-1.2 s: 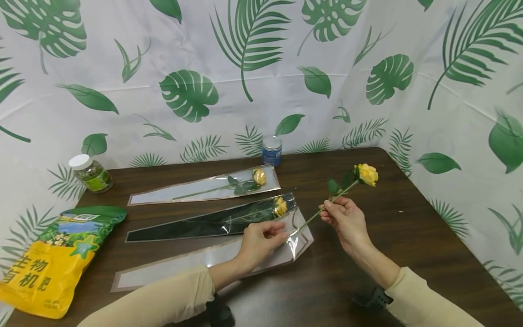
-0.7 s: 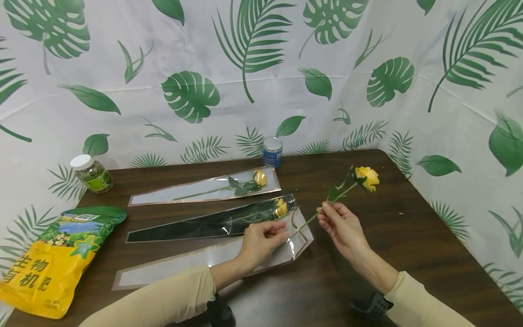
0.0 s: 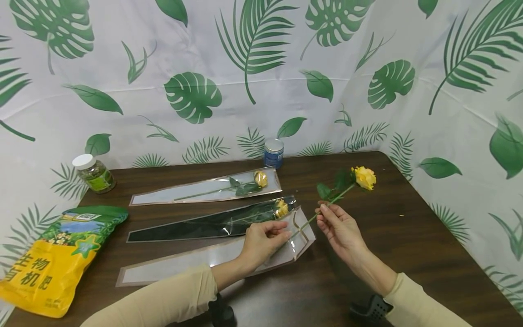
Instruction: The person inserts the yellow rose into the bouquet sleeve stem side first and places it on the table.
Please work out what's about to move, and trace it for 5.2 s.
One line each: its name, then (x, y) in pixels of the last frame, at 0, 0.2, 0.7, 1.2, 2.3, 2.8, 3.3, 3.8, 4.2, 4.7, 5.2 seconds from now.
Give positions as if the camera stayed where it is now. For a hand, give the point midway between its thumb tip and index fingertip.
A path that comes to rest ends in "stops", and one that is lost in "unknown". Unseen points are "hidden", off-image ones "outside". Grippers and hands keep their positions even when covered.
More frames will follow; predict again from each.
yellow rose with stem: (334, 200) (336, 201) (324, 210) (326, 206) (310, 216) (308, 217) (305, 217) (300, 223) (298, 223) (288, 230) (284, 236)
left hand: (292, 229) (292, 228) (295, 226) (293, 227) (292, 224) (293, 222) (294, 222) stops
right hand: (324, 205) (324, 208) (319, 212) (331, 204) (323, 207) (322, 211) (326, 206) (323, 211) (327, 211) (316, 218) (306, 227)

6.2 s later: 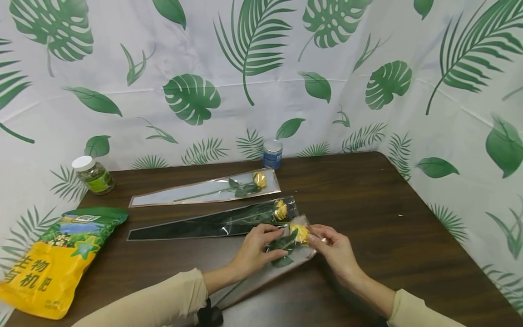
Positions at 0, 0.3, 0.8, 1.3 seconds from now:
yellow rose with stem: (280, 249) (279, 252) (271, 254) (270, 257)
clear white bouquet sleeve: (248, 276) (243, 275) (229, 265) (230, 258)
left hand: (287, 242) (283, 250) (271, 258) (259, 258)
right hand: (309, 234) (313, 236) (319, 257) (321, 267)

